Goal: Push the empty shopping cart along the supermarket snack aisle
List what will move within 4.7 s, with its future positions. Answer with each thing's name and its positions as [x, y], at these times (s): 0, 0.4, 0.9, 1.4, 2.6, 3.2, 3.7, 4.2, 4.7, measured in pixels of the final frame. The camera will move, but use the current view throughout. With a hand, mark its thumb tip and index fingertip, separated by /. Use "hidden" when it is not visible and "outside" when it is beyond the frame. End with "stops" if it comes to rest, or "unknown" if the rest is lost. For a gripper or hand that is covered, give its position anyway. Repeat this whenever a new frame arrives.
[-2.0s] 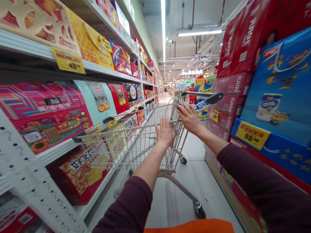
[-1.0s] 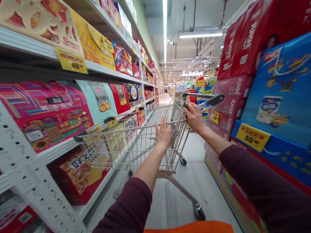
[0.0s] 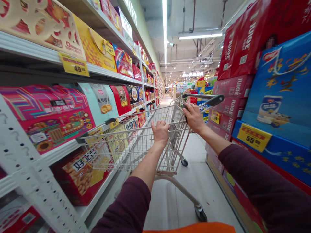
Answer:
small dark gray cloth: [186, 112] [179, 114] [185, 113] [192, 112] [188, 113] [193, 111] [176, 118] [178, 117] [181, 117]
right hand: [186, 112]/[181, 109] [179, 117]/[174, 114] [177, 120]/[172, 118] [192, 109]/[187, 106] [189, 114]/[185, 110] [194, 111]/[189, 107] [177, 122]/[173, 121] [179, 120]/[175, 119] [181, 117]/[177, 116]

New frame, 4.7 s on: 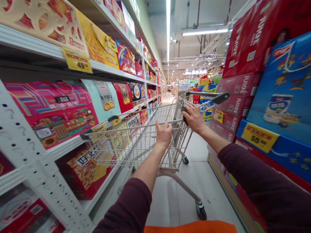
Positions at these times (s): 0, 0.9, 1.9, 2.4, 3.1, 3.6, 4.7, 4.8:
small dark gray cloth: [184, 115] [180, 115] [191, 113] [187, 113] [188, 113] [185, 116] [202, 109] [203, 108]
left hand: [169, 129]/[172, 133] [172, 130]/[168, 121] [171, 131]/[165, 121] [171, 131]/[165, 121] [171, 131]/[165, 121] [170, 131]/[165, 121] [160, 136]/[157, 123] [158, 137]/[153, 123]
right hand: [184, 115]/[180, 114] [182, 119]/[178, 117] [189, 111]/[187, 107] [187, 114]/[183, 111] [190, 114]/[185, 110] [186, 113]/[182, 110] [204, 102]/[203, 102] [203, 102]/[203, 103]

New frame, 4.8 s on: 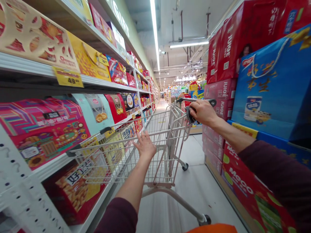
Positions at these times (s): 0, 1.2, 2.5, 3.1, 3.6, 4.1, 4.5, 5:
metal wire shopping cart: [145, 151] [148, 157] [143, 159] [146, 153] [149, 154] [157, 149] [159, 149] [160, 148]
small dark gray cloth: [190, 114] [162, 126] [125, 120] [125, 120] [123, 123] [150, 118] [159, 116] [159, 115]
left hand: [152, 145]/[146, 131] [169, 133]/[163, 121] [109, 113]/[103, 97] [117, 125]/[112, 111] [109, 130]/[106, 115] [124, 126]/[119, 112] [125, 126]/[122, 110] [142, 126]/[137, 108]
right hand: [189, 109]/[190, 109] [165, 119]/[165, 120] [119, 115]/[124, 117] [122, 111]/[128, 112] [122, 121]/[124, 112] [149, 117]/[147, 108] [159, 115]/[155, 106] [163, 114]/[156, 106]

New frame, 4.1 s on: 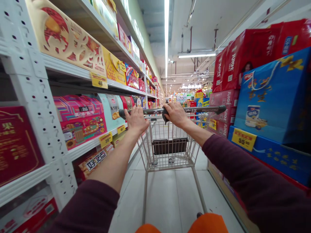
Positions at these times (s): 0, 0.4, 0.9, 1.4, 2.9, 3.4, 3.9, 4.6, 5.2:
metal wire shopping cart: [170, 140] [171, 139] [171, 139] [173, 139] [176, 138] [175, 138] [174, 138] stops
small dark gray cloth: [165, 115] [172, 113] [172, 113] [207, 112] [202, 109] [209, 109] [201, 109] [192, 111] [192, 110]
left hand: [146, 119]/[142, 108] [146, 119]/[145, 107] [159, 120]/[155, 106] [156, 120]/[155, 106] [180, 121]/[179, 106] [175, 121]/[174, 106] [170, 124]/[170, 107] [164, 121]/[162, 106] [162, 123]/[163, 107]
right hand: [164, 113]/[163, 107] [173, 113]/[169, 106] [175, 112]/[170, 106] [208, 112]/[206, 103] [204, 110]/[201, 103] [209, 110]/[206, 104] [201, 111]/[197, 104] [193, 113]/[190, 102] [194, 113]/[190, 104]

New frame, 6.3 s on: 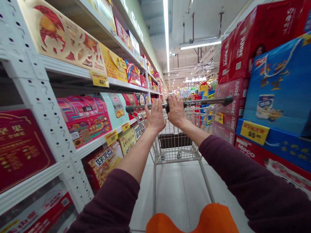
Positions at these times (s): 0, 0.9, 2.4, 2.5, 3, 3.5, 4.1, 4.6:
metal wire shopping cart: [174, 135] [177, 133] [172, 133] [173, 134] [174, 133] [176, 130] [178, 127] [175, 127]
small dark gray cloth: [168, 106] [171, 107] [142, 110] [145, 110] [145, 110] [153, 109] [162, 107] [152, 109]
left hand: [162, 117]/[162, 100] [169, 107]/[169, 100] [141, 111]/[142, 104] [144, 110]/[145, 104] [144, 109]/[144, 103] [153, 108]/[155, 102] [160, 107]/[162, 100] [151, 108]/[153, 102]
right hand: [170, 110]/[166, 96] [188, 114]/[185, 101] [173, 117]/[169, 105] [173, 117]/[169, 105] [182, 117]/[176, 106] [182, 115]/[177, 104] [175, 114]/[174, 102] [176, 114]/[174, 103]

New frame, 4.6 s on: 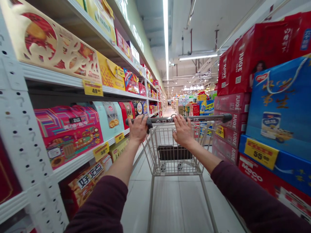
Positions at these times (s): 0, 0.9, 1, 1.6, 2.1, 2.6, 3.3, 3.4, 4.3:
small dark gray cloth: [149, 124] [148, 124] [157, 125] [152, 123] [155, 123] [172, 122] [174, 122] [166, 123] [165, 122]
left hand: [147, 124]/[149, 116] [146, 124]/[147, 116] [154, 124]/[156, 117] [150, 122]/[152, 115] [153, 123]/[155, 116] [168, 122]/[171, 116] [169, 122]/[173, 116] [163, 123]/[167, 116] [163, 122]/[165, 115]
right hand: [175, 131]/[173, 118] [173, 133]/[172, 118] [174, 133]/[173, 118] [186, 130]/[185, 117] [187, 130]/[185, 117] [189, 130]/[187, 116] stops

